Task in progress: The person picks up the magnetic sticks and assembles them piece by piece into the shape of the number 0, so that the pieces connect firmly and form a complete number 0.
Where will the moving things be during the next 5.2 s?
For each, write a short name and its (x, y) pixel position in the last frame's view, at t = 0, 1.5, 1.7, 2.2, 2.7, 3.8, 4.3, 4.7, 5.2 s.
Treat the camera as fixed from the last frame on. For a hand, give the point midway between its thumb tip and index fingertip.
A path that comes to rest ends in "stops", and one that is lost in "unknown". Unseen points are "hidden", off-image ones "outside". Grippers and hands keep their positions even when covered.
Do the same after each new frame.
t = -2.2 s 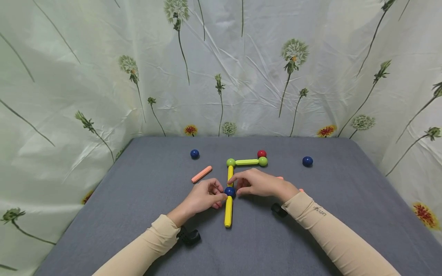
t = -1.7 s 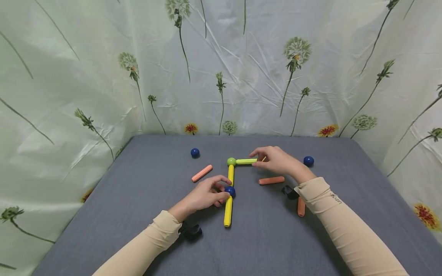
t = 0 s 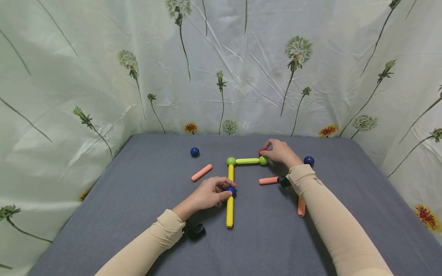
red magnetic ball: (262, 153) (260, 172) (257, 182) (248, 211) (241, 230) (234, 231) (232, 233) (231, 233) (228, 233)
right hand: (262, 153) (258, 172) (256, 184) (245, 215) (238, 233) (230, 234) stops

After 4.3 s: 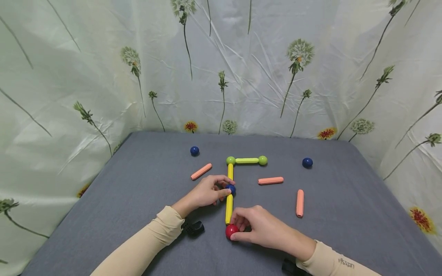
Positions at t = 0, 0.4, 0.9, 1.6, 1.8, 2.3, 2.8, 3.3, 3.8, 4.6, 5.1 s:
salmon pink magnetic stick: (201, 171) (201, 171) (201, 171) (201, 171) (201, 171) (201, 171) (201, 171) (201, 171) (201, 172) (203, 175) (213, 166)
left hand: (232, 189) (232, 189) (229, 190) (231, 230) (232, 236) stops
right hand: (228, 234) (228, 234) (229, 231) (243, 189) (239, 179) (221, 165) (211, 165) (206, 168) (206, 170) (208, 175) (219, 168)

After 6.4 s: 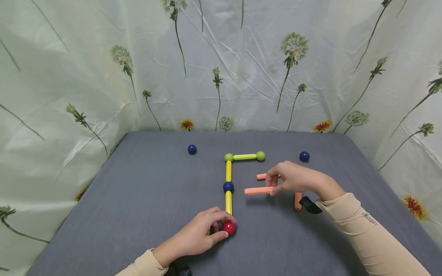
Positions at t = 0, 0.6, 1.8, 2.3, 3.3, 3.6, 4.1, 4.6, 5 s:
salmon pink magnetic stick: (259, 191) (259, 214) (255, 223) (253, 224) (246, 223) stops
right hand: (268, 194) (267, 219) (262, 228) (261, 227) (249, 182) (236, 169) (212, 157) (195, 151) (189, 151)

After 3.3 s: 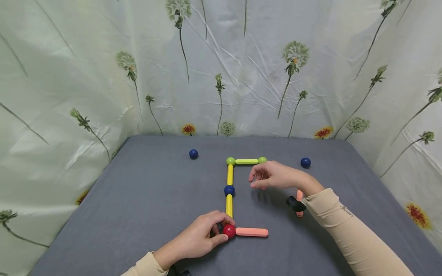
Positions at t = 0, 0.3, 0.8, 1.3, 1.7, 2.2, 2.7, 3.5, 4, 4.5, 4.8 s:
red magnetic ball: (229, 231) (229, 231) (228, 232) (227, 232) (227, 232) (227, 232) (227, 232) (228, 231) (227, 228) (226, 226) (224, 223)
dark blue magnetic ball: (193, 154) (193, 154) (193, 154) (193, 154) (193, 154) (193, 154) (193, 155) (205, 165) (221, 166) (238, 171) (247, 179)
left hand: (231, 234) (230, 235) (230, 235) (228, 236) (229, 236) (228, 237) (228, 237) (229, 235) (229, 233) (227, 230) (225, 227)
right hand: (250, 187) (238, 174) (214, 162) (197, 156) (191, 155) (187, 156) (188, 158) (199, 165) (217, 167) (235, 173) (244, 181)

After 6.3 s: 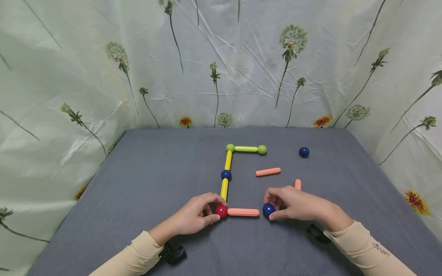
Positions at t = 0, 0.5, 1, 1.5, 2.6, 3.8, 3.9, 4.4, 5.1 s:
salmon pink magnetic stick: (268, 172) (268, 172) (268, 172) (268, 172) (265, 173) (268, 179) (269, 178) (269, 187) (267, 193)
left hand: (222, 215) (223, 214) (223, 214) (223, 215) (223, 215) (241, 214) (243, 215) stops
right hand: (266, 214) (264, 216) (264, 214) (268, 181) (264, 176) (267, 180) (268, 180) (268, 188) (266, 194)

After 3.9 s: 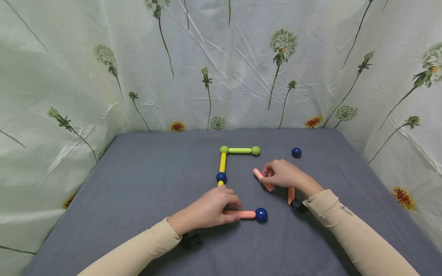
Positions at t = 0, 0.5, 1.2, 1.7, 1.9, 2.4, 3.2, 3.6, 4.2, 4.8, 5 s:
salmon pink magnetic stick: (263, 179) (263, 188) (262, 193) stops
left hand: (239, 217) (239, 220) (240, 219) (240, 219) (240, 219) (243, 220) (255, 216) (255, 217) (261, 216) stops
right hand: (262, 181) (263, 189) (260, 195) (259, 197) (258, 197) (257, 198) (258, 197) (258, 196) (260, 194) (286, 166) (293, 160)

